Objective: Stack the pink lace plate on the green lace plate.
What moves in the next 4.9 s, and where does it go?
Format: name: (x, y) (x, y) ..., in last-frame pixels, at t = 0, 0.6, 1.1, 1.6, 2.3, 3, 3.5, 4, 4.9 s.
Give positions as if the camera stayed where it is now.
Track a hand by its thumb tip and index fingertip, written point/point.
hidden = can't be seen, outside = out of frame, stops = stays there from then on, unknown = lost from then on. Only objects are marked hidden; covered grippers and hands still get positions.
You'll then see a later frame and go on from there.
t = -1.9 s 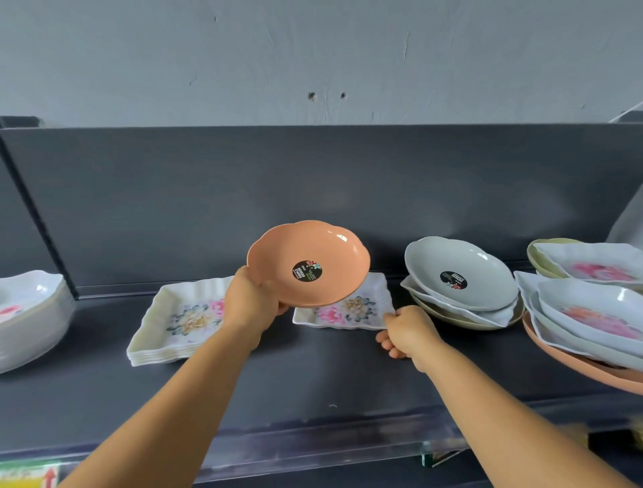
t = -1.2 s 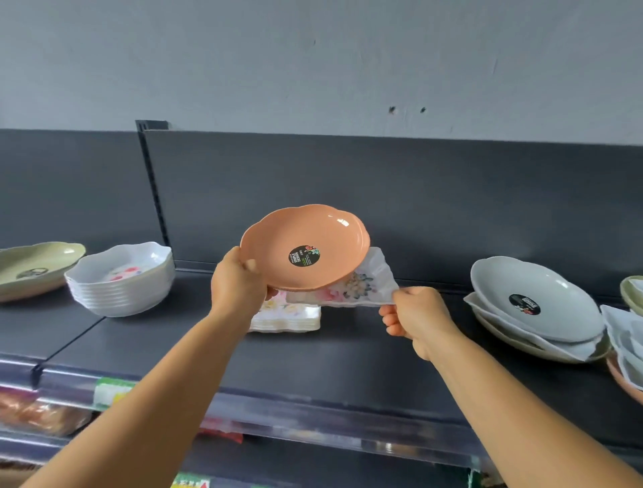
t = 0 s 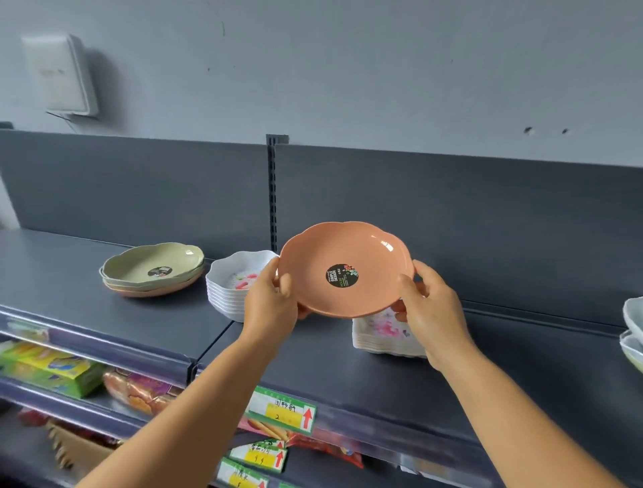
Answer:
pink scalloped plate: (345, 270) (188, 254) (127, 252) (127, 254) (114, 252) hidden hidden hidden hidden
left hand: (283, 273)/(304, 268) (136, 262)/(153, 255) (90, 259)/(99, 268) (99, 267)/(105, 270) (212, 268)/(223, 246) (486, 381)/(488, 337) outside outside outside
right hand: (401, 270)/(399, 254) (245, 258)/(250, 251) (179, 261)/(193, 262) (186, 265)/(199, 262) (241, 281)/(253, 269) (538, 398)/(546, 357) outside outside outside

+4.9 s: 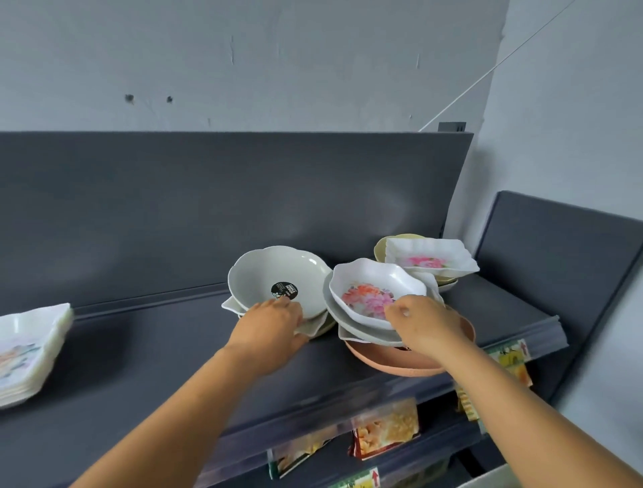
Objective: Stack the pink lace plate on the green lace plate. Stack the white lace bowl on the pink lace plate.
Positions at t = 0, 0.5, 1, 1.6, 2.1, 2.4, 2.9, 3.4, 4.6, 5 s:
pale grey scalloped plate: (280, 281) (271, 288) (273, 288) (251, 277) (164, 300) (145, 326) (141, 359) (116, 396) stops
pale grey scalloped plate: (377, 324) (371, 335) (373, 330) (367, 321) (354, 315) (357, 308) (331, 315) (322, 317) (212, 306) (135, 358)
white scalloped floral bowl: (374, 294) (364, 294) (363, 289) (347, 276) (297, 270) (272, 279) (232, 292) (223, 301) (184, 270) (126, 298)
left hand: (308, 327)/(299, 316) (270, 305)/(260, 317) (244, 309)/(230, 301) (210, 295)/(201, 272) (104, 336)/(94, 316) (76, 375)/(74, 361) (70, 381)/(77, 376) (144, 321)/(164, 312) (95, 288)/(126, 263) (31, 321)/(62, 298)
right hand: (394, 303)/(396, 327) (405, 305)/(411, 288) (410, 294)/(408, 280) (391, 283)/(390, 270) (339, 280)/(339, 268) (312, 285)/(314, 270) (273, 295)/(271, 284) (275, 295)/(278, 291) (282, 293)/(271, 279) (219, 327)/(218, 320)

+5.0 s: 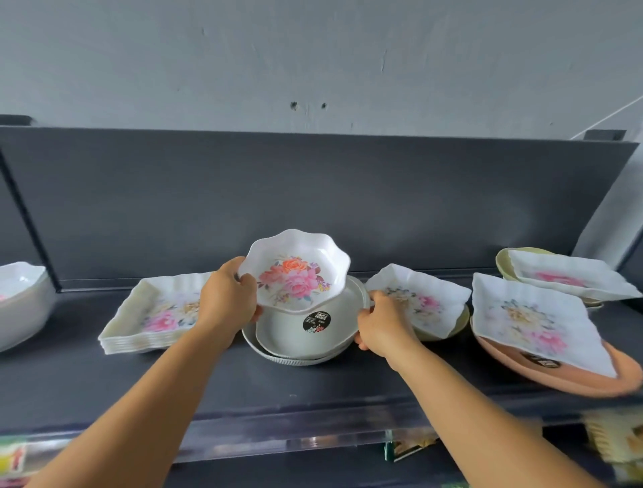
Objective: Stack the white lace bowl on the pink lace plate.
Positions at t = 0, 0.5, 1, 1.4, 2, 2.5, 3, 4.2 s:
white scalloped floral bowl: (294, 272) (310, 281) (329, 289) (337, 284) (404, 278) (467, 285) (469, 291) (237, 283)
white square floral plate: (418, 300) (415, 300) (418, 299) (423, 288) (519, 293) (546, 322) (546, 332) hidden
left hand: (244, 278)/(262, 264) (257, 287)/(277, 275) (283, 290)/(300, 282) (292, 285)/(310, 273) (369, 276)/(389, 268) (441, 276)/(459, 270) (440, 279)/(455, 272) (183, 295)/(177, 277)
right hand: (366, 309)/(360, 303) (375, 309)/(378, 302) (442, 322)/(455, 324) (457, 316)/(456, 314) (592, 323)/(576, 330) outside/(628, 334) (632, 340)/(614, 343) (285, 284)/(276, 270)

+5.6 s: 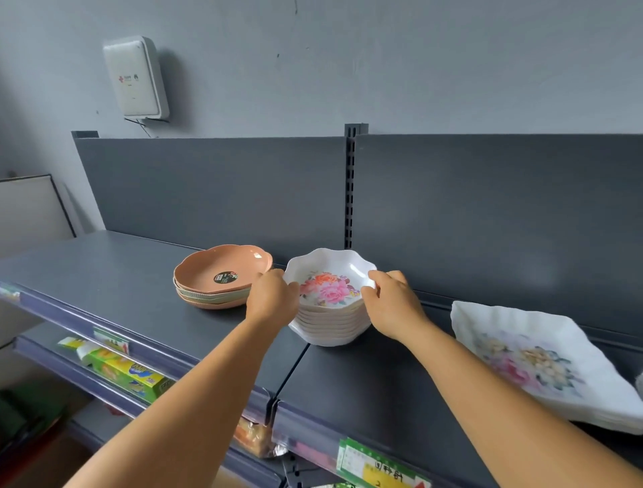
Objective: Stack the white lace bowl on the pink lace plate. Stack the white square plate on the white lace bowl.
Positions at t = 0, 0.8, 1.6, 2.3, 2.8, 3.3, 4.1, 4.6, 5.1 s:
left hand: (290, 282)/(288, 290) (532, 401)/(526, 354) outside outside outside outside outside outside outside
right hand: (368, 284)/(368, 273) (581, 416)/(571, 385) outside outside outside outside unknown

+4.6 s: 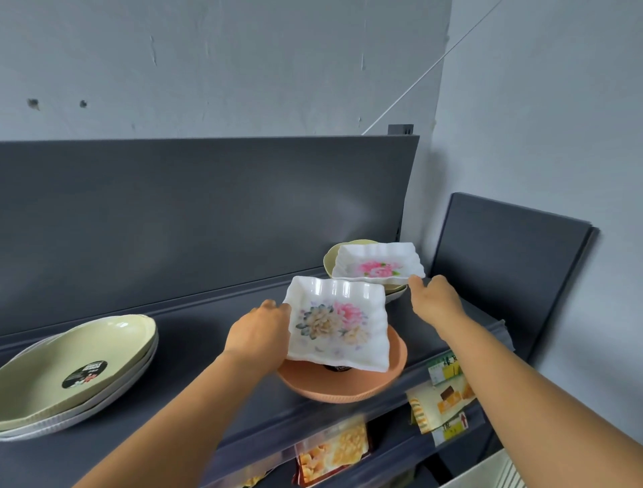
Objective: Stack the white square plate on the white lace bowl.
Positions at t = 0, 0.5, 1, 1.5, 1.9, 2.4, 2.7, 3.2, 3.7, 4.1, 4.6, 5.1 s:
white square floral plate: (337, 322) (334, 325) (338, 335) (339, 354) hidden hidden hidden hidden hidden hidden hidden hidden
white square rose plate: (378, 263) (379, 258) (350, 287) (338, 317) (339, 318) (333, 310) (322, 296) (213, 289) outside outside outside outside
left hand: (278, 324)/(281, 317) (273, 321)/(274, 323) (264, 322)/(265, 333) (273, 328)/(264, 335) (270, 332)/(262, 335) (265, 330)/(261, 333) (253, 318)/(244, 320) (99, 327)/(81, 351) outside outside outside outside
right hand: (414, 274)/(422, 291) (418, 280)/(409, 279) (408, 309)/(395, 315) (398, 347)/(396, 361) (399, 342)/(399, 346) (401, 329)/(399, 338) (389, 314)/(391, 323) (276, 297)/(276, 312) (8, 342)/outside outside outside outside

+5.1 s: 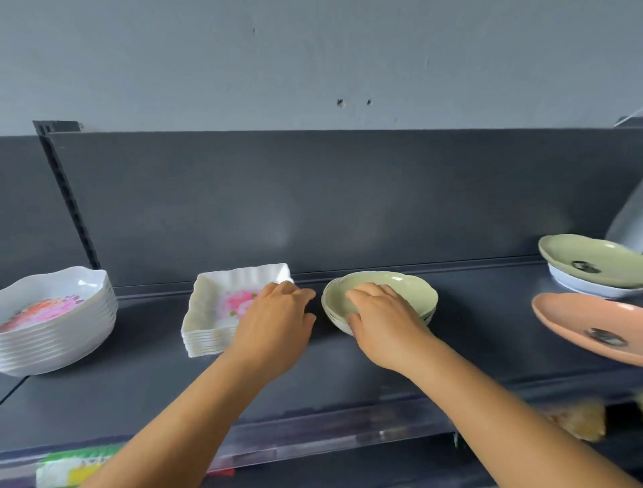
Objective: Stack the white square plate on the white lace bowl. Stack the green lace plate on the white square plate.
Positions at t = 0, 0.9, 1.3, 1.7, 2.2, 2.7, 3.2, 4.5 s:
pink scalloped plate: (595, 328) (595, 328) (569, 322) (549, 317) (549, 315) (565, 341) (550, 321) (411, 322)
green scalloped plate: (593, 261) (593, 261) (593, 261) (586, 264) (561, 260) (554, 307) (528, 279) (393, 289)
left hand: (308, 304)/(313, 286) (583, 319)/(564, 320) (520, 307)/(526, 309) (495, 299)/(501, 300) (496, 290)/(488, 285) (508, 296)/(504, 306) (486, 283)/(492, 291) (405, 281)/(395, 265)
right hand: (349, 308)/(351, 304) outside outside/(638, 300) outside/(637, 291) outside/(628, 278) (635, 301)/outside (601, 271)/(591, 283) (451, 282)/(447, 282)

